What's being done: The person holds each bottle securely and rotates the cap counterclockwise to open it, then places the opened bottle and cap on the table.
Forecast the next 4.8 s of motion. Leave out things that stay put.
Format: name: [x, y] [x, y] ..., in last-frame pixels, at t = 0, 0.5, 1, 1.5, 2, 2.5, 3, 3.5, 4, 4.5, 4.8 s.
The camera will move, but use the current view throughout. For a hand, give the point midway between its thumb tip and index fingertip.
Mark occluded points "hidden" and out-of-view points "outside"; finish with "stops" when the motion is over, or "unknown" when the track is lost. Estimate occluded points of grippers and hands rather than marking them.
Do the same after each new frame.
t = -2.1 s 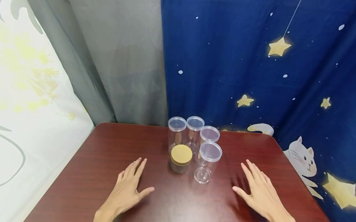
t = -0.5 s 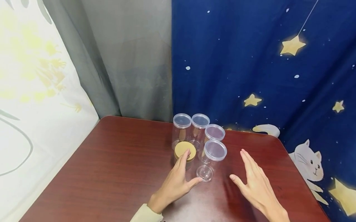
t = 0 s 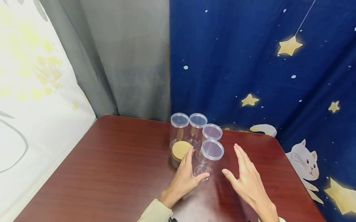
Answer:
tall clear plastic jar: [207, 162] [207, 162] [208, 161] [204, 164] [196, 161] [182, 155] [176, 153] stops
clear plastic screw lid: [212, 149] [212, 149] [212, 150] [212, 155] [206, 151] [193, 145] [189, 146] [190, 147] stops
left hand: [197, 160] [204, 160] [206, 158] [203, 161] [195, 159] [182, 151] [176, 151] stops
right hand: [226, 158] [223, 158] [220, 155] [215, 156] [212, 154] [203, 148] [195, 146] [191, 146] [189, 148] stops

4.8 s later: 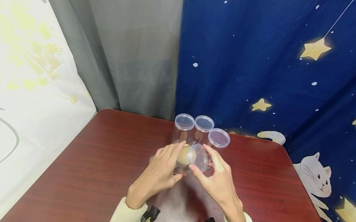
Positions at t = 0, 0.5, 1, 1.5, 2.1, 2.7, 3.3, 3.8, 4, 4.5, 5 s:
tall clear plastic jar: [180, 162] [181, 162] [180, 161] [179, 161] [181, 163] [182, 166] [182, 163] [182, 164] [182, 165] [183, 169] [183, 168]
clear plastic screw lid: [199, 158] [201, 158] [199, 158] [198, 158] [199, 160] [196, 164] [202, 159] [203, 161] [204, 162] [202, 166] [201, 164]
left hand: [182, 159] [189, 162] [187, 159] [186, 159] [187, 162] [187, 165] [190, 161] [190, 163] [190, 163] [190, 168] [190, 166]

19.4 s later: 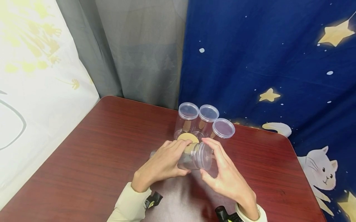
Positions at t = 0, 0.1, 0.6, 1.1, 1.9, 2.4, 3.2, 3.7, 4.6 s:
tall clear plastic jar: [181, 158] [181, 158] [180, 156] [171, 144] [155, 126] [148, 118] [142, 115] stops
clear plastic screw lid: [205, 156] [205, 156] [209, 156] [215, 157] [226, 161] [232, 163] [236, 170] [235, 175] [234, 177]
left hand: [188, 158] [188, 157] [185, 155] [173, 144] [156, 123] [148, 115] [140, 109] stops
right hand: [198, 157] [198, 157] [202, 155] [207, 156] [221, 159] [229, 163] [232, 170] [231, 174] [230, 176]

